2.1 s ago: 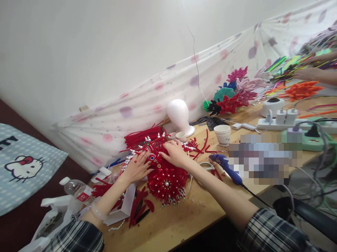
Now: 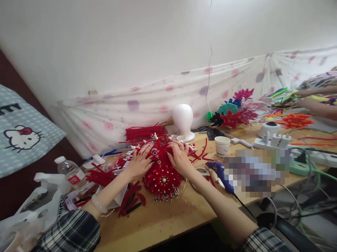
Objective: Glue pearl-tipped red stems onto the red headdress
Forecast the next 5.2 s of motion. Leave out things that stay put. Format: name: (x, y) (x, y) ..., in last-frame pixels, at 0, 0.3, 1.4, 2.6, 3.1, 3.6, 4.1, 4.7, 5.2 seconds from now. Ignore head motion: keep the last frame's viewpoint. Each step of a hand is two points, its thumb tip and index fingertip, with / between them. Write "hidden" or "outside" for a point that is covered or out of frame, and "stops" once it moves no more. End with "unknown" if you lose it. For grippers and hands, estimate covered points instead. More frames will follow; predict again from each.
left hand: (150, 162)/(155, 156) (150, 161)/(155, 157) (150, 161)/(156, 156) (152, 162)/(159, 154) (153, 163)/(158, 158) (138, 163)/(140, 165) (134, 188)/(135, 193) (117, 179)/(120, 172) unknown
right hand: (169, 153)/(166, 147) (166, 153)/(164, 153) (167, 153)/(161, 154) (165, 154)/(156, 148) (166, 153)/(157, 147) (180, 146)/(172, 141) (187, 159)/(184, 158) (184, 166)/(182, 163) (186, 171)/(184, 169)

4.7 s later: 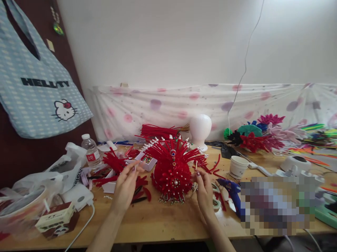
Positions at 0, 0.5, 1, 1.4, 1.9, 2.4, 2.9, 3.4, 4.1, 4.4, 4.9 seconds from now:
right hand: (198, 175)/(195, 171) (199, 181)/(195, 178) (203, 186)/(198, 185) (162, 200)/(132, 199) (181, 201)/(169, 186) (215, 186)/(212, 180) (162, 214)/(158, 212) (189, 199)/(186, 194) (203, 195)/(201, 187) (195, 200)/(189, 195) (190, 202)/(185, 198)

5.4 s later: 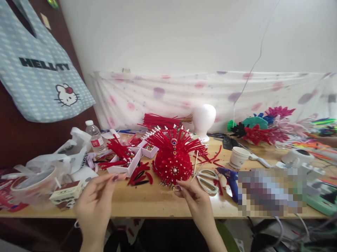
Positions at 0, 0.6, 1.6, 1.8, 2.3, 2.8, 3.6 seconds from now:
left hand: (115, 178)/(112, 177) (164, 163)/(158, 166) (120, 158)/(122, 153) (117, 169)/(124, 164) (115, 178)/(119, 174) (119, 182)/(123, 174) (135, 188)/(134, 188)
right hand: (180, 187)/(177, 184) (170, 193)/(164, 193) (186, 184)/(181, 180) (193, 181)/(189, 177) (222, 181)/(214, 180) (231, 191)/(217, 211) (207, 199)/(204, 190)

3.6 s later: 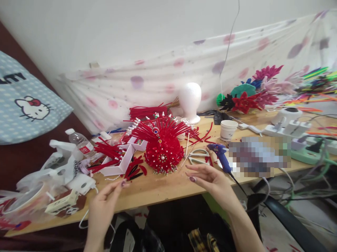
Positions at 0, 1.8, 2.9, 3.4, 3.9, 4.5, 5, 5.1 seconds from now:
pair of pearl-tipped red stems: hidden hidden hidden (96, 143) (130, 154) (205, 179) (180, 198) (197, 183)
right hand: (191, 178)/(190, 170) (209, 166)/(211, 186) (198, 169)/(199, 193) (194, 171)/(199, 192) (188, 174)/(192, 192) (198, 167)/(190, 173) (172, 190)/(168, 203) (184, 177)/(178, 186)

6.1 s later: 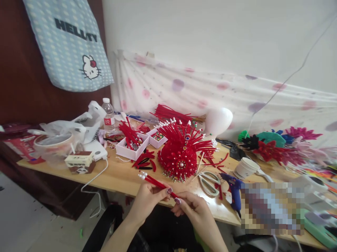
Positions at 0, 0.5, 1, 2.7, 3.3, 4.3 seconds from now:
pair of pearl-tipped red stems: (160, 185) (170, 193) (153, 178) (142, 167) (146, 172) (155, 175)
left hand: (172, 187)/(170, 188) (184, 201)/(186, 197) (166, 184)/(166, 188) (153, 165)/(152, 165) (158, 180)/(156, 178) (165, 178)/(164, 179)
right hand: (178, 195)/(173, 198) (177, 187)/(173, 182) (215, 197)/(211, 181) (192, 177)/(193, 165) (162, 179)/(163, 188) (173, 183)/(171, 189)

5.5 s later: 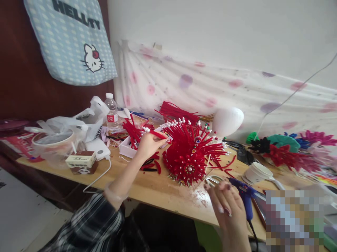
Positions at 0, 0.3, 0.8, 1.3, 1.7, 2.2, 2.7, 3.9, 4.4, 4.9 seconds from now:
pair of pearl-tipped red stems: (156, 134) (167, 134) (170, 135) (170, 134) (170, 134) (170, 134) (167, 139) (168, 137) (161, 139) hidden
left hand: (168, 141)/(167, 140) (173, 142)/(174, 141) (176, 143)/(176, 140) (177, 144)/(177, 136) (176, 144)/(177, 137) (176, 145)/(176, 139) (178, 145)/(175, 140) (180, 145)/(177, 141) (175, 144)/(173, 143) unknown
right hand: (224, 185)/(218, 189) (252, 194)/(246, 203) (274, 201)/(265, 231) (256, 194)/(251, 214) (225, 191)/(226, 182) (232, 187)/(223, 188) (236, 188)/(228, 214) (247, 200)/(232, 203) (259, 212)/(235, 229) (244, 198)/(229, 223)

